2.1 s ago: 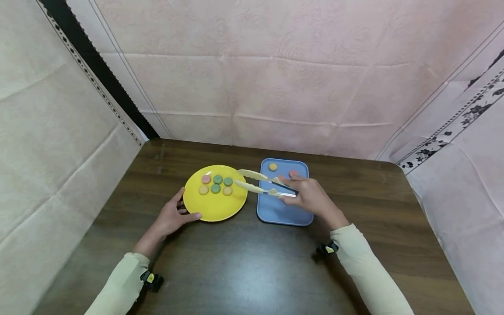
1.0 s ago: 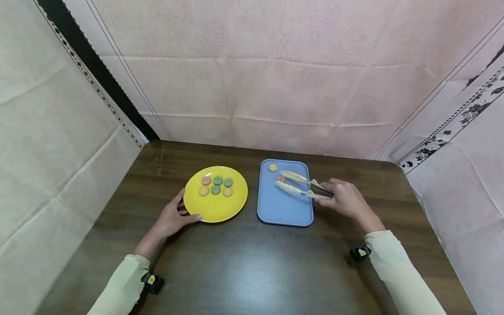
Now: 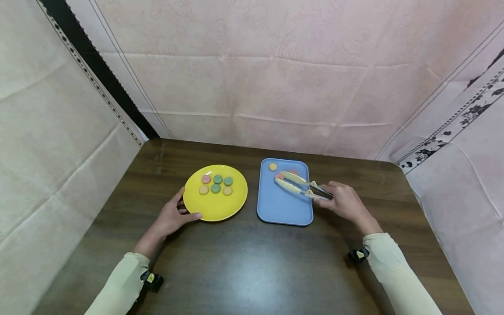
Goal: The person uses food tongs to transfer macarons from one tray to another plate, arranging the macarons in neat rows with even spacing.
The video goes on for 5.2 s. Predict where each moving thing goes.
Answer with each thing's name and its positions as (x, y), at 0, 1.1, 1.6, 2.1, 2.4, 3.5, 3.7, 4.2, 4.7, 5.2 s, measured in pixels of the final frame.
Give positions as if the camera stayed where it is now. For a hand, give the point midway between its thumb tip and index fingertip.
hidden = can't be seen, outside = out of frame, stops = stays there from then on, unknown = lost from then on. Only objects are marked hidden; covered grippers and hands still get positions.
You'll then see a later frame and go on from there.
cream-tipped food tongs: (304, 186) (253, 190) (232, 198) (227, 202) (228, 202) (306, 175) (315, 177) stops
pink macaron: (280, 177) (226, 182) (206, 194) (201, 200) stops
right hand: (315, 194) (265, 196) (245, 204) (239, 207) (241, 206) (318, 183) (327, 183) stops

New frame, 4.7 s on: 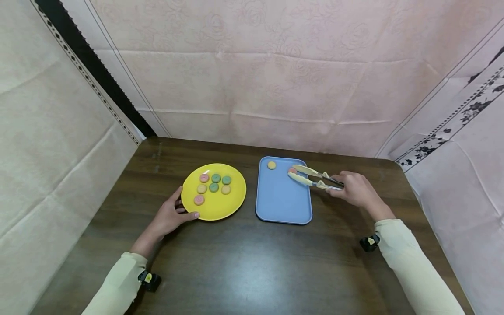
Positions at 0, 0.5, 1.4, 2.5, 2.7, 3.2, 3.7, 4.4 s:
cream-tipped food tongs: (316, 179) (314, 178) (276, 186) (237, 200) (237, 201) (264, 185) (295, 171) (294, 173)
pink macaron: (292, 171) (290, 169) (247, 177) (211, 198) stops
right hand: (328, 184) (326, 185) (288, 192) (251, 204) (251, 204) (277, 192) (306, 178) (304, 178)

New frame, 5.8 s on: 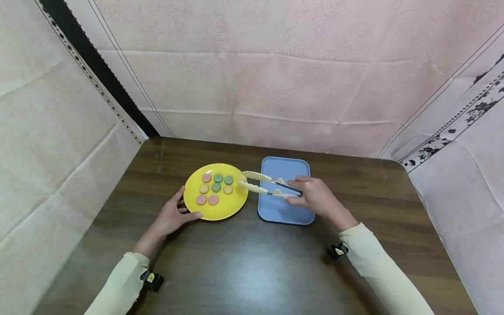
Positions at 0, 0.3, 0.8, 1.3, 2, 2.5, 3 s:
cream-tipped food tongs: (271, 186) (258, 192) (254, 199) (267, 198) (327, 186) (352, 184) (350, 191)
yellow macaron: (242, 179) (229, 187) (227, 198) stops
right hand: (283, 192) (272, 196) (267, 204) (279, 204) (334, 199) (355, 196) (353, 201)

